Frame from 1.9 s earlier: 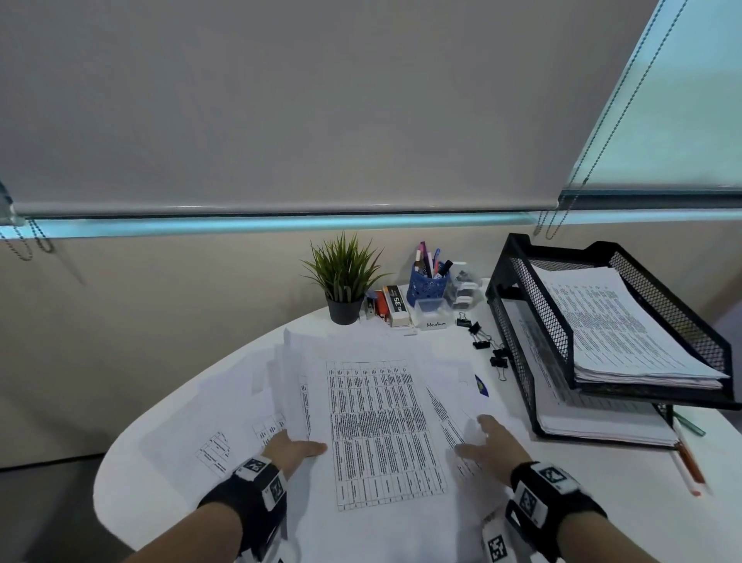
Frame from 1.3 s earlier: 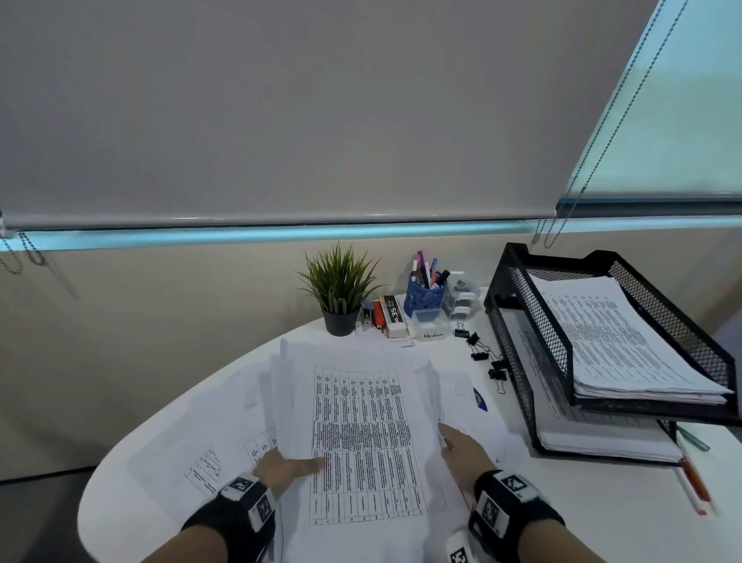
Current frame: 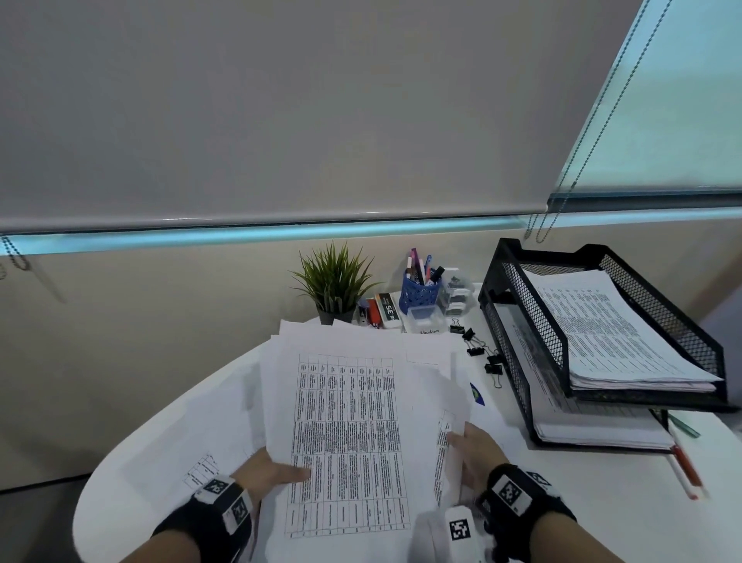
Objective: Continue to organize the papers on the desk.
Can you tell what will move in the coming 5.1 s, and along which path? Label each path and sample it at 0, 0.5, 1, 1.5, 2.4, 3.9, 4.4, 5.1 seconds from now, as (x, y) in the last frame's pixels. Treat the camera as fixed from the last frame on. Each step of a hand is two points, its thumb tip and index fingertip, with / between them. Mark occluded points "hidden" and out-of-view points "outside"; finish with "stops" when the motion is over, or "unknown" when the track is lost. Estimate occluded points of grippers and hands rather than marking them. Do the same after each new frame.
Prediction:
stack of printed papers: (357, 441) (363, 450) (378, 319) (368, 348) (372, 351) (384, 353) (410, 375) (446, 446)
left hand: (323, 471)/(297, 460) (343, 459)/(297, 450) (336, 353)/(328, 327) (342, 335)/(324, 319) (339, 336)/(329, 315) (350, 355)/(337, 341) (340, 408)/(331, 405) (326, 437)/(289, 436)
right hand: (448, 439)/(438, 440) (397, 468)/(409, 458) (420, 337)/(436, 323) (405, 344)/(413, 318) (422, 305)/(430, 288) (413, 353)/(431, 331) (449, 369)/(452, 361) (493, 447)/(501, 436)

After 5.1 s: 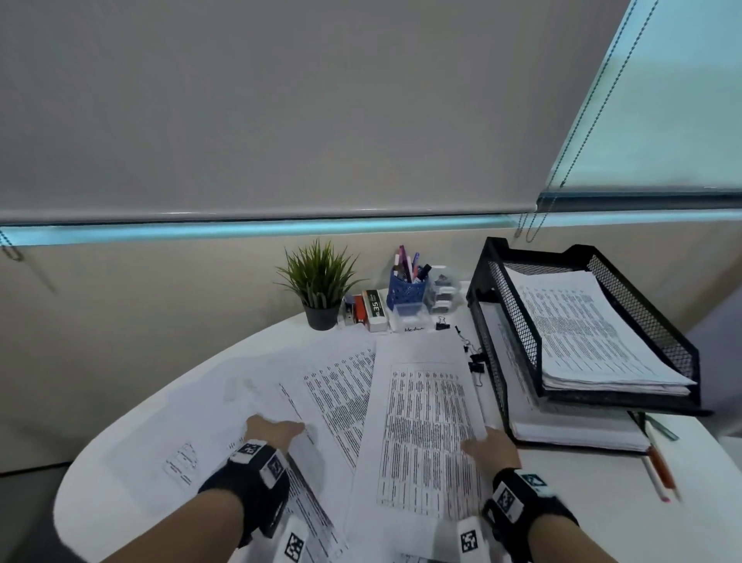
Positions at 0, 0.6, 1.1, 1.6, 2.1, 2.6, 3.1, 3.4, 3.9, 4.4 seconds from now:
stack of printed papers: (422, 441) (423, 448) (374, 452) (361, 440) (388, 341) (388, 370) (397, 372) (402, 375) (406, 376) (396, 369)
left hand: (304, 429)/(268, 428) (308, 450)/(287, 453) (326, 435)/(297, 439) (326, 436)/(313, 428) (353, 369)/(335, 334) (359, 380)/(341, 345) (374, 368)/(354, 333) (374, 354)/(354, 326) (327, 275)/(348, 289) (373, 347)/(349, 326)
right hand: (467, 443)/(476, 433) (471, 449)/(479, 425) (423, 447)/(436, 420) (413, 431)/(436, 404) (424, 355)/(437, 327) (430, 347)/(433, 328) (495, 275)/(464, 278) (476, 277)/(474, 312) (475, 268)/(453, 302) (447, 305)/(448, 287)

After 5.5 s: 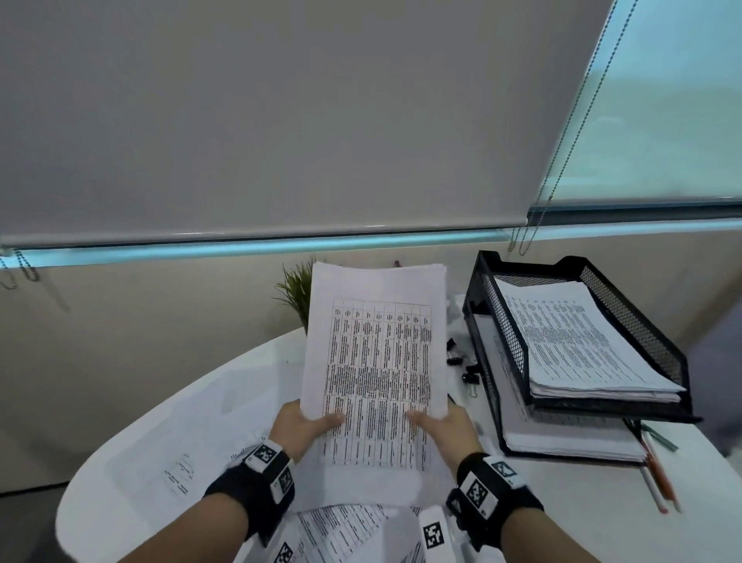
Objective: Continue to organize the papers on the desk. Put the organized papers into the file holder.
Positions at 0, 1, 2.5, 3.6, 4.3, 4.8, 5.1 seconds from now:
stack of printed papers: (376, 383) (495, 411) (579, 436) (552, 433) stops
second stack of printed papers: hidden (295, 463) (295, 463) (335, 489) (341, 501) (348, 501) (363, 497)
left hand: (346, 414)/(336, 408) (437, 456)/(436, 430) (506, 429)/(503, 430) (303, 512)/(283, 447) (302, 478)/(287, 426) (299, 472)/(269, 443) (284, 465)/(255, 447)
right hand: (410, 406)/(420, 393) (546, 486)/(536, 468) (621, 437)/(650, 452) (431, 504)/(483, 482) (451, 488)/(477, 459) (393, 503)/(399, 491) (418, 484)/(440, 466)

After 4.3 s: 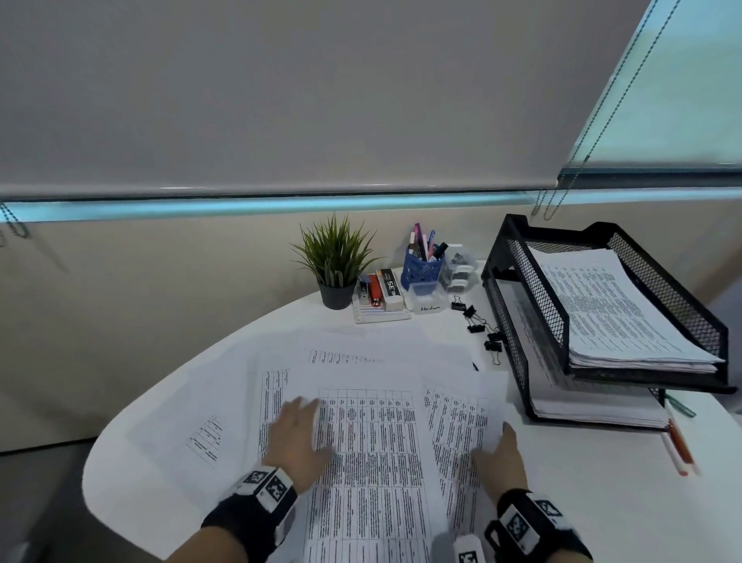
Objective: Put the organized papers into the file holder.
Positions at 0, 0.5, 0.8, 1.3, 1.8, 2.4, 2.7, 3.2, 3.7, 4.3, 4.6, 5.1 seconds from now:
second stack of printed papers: (371, 464) (377, 464) (392, 460) (380, 453) (348, 452) (341, 454) (340, 453) (326, 451) (335, 450) (328, 441) (340, 438) (362, 428)
single sheet with printed table: hidden hidden hidden hidden (435, 471) (428, 470) (424, 464) (445, 427) (474, 332) (398, 421) (392, 420) (362, 426)
left hand: (333, 443)/(314, 392) (331, 438)/(296, 409) (314, 431)/(281, 413) (331, 439)/(321, 430) (309, 445)/(299, 437) (294, 444)/(275, 429) (297, 445)/(272, 428) (285, 437)/(257, 425) (293, 437)/(276, 423) (293, 414)/(277, 416) (301, 414)/(277, 416) (321, 420)/(303, 422)
right hand: (481, 452)/(505, 424) (425, 467)/(430, 455) (449, 448)/(467, 431) (421, 462)/(453, 432) (456, 451)/(478, 431) (428, 452)/(445, 447) (411, 452)/(423, 437) (474, 404)/(464, 397) (564, 304)/(535, 289) (474, 436)/(472, 421) (450, 444)/(464, 422) (401, 454)/(439, 414)

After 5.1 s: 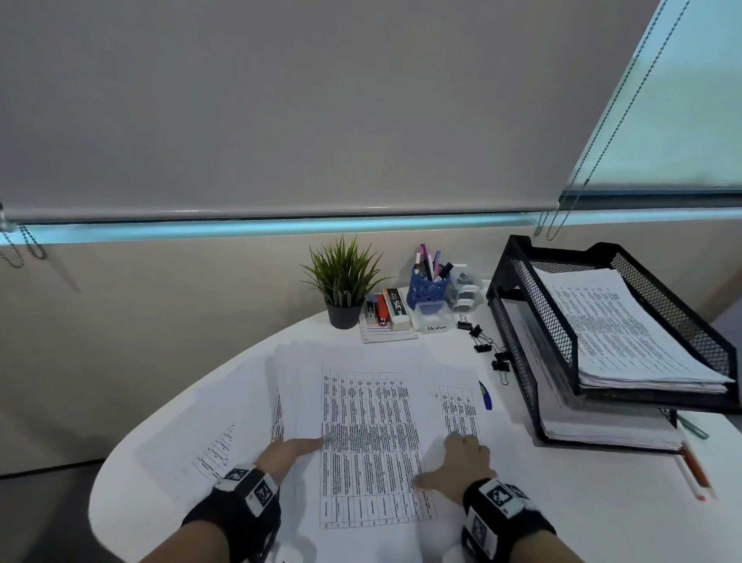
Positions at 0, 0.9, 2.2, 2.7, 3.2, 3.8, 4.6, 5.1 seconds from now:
second stack of printed papers: (371, 450) (379, 455) (389, 337) (388, 355) (391, 359) (392, 360) stops
left hand: (330, 442)/(311, 444) (350, 457)/(310, 438) (351, 346)/(344, 328) (357, 340)/(334, 323) (369, 332)/(349, 305) (367, 339)/(353, 313) (360, 327)/(347, 313) (365, 341)/(351, 322)
right hand: (411, 477)/(448, 436) (477, 456)/(475, 457) (431, 353)/(440, 337) (423, 334)/(439, 319) (472, 269)/(450, 280) (483, 279)/(471, 297) (442, 309)/(463, 297) (430, 334)/(452, 321)

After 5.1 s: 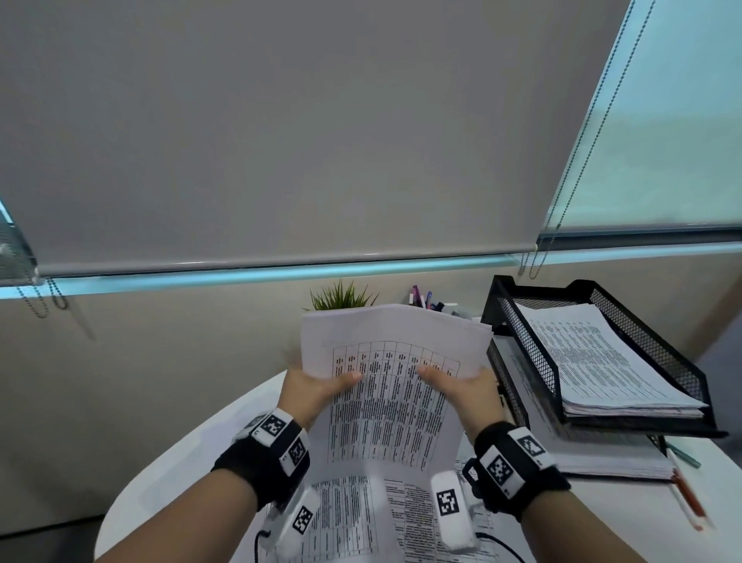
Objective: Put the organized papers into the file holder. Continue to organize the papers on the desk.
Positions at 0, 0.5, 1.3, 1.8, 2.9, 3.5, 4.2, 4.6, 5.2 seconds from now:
second stack of printed papers: (388, 397) (389, 392) (382, 412) (440, 428) (591, 455) stops
loose printed sheets: hidden hidden hidden (348, 489) (348, 489) (348, 489) (348, 489) (377, 499) (376, 498)
left hand: (362, 376)/(349, 359) (366, 431)/(347, 421) (358, 447)/(338, 443) (406, 489)/(400, 471) (549, 474)/(525, 452) (553, 463)/(544, 472) (388, 486)/(380, 473) (281, 509)/(284, 486) (280, 496)/(247, 485)
right hand: (419, 367)/(438, 354) (409, 434)/(421, 419) (412, 458)/(421, 441) (474, 479)/(475, 465) (659, 455)/(647, 434) (666, 465)/(669, 461) (511, 512)/(510, 483) (472, 531)/(510, 488) (507, 501)/(513, 486)

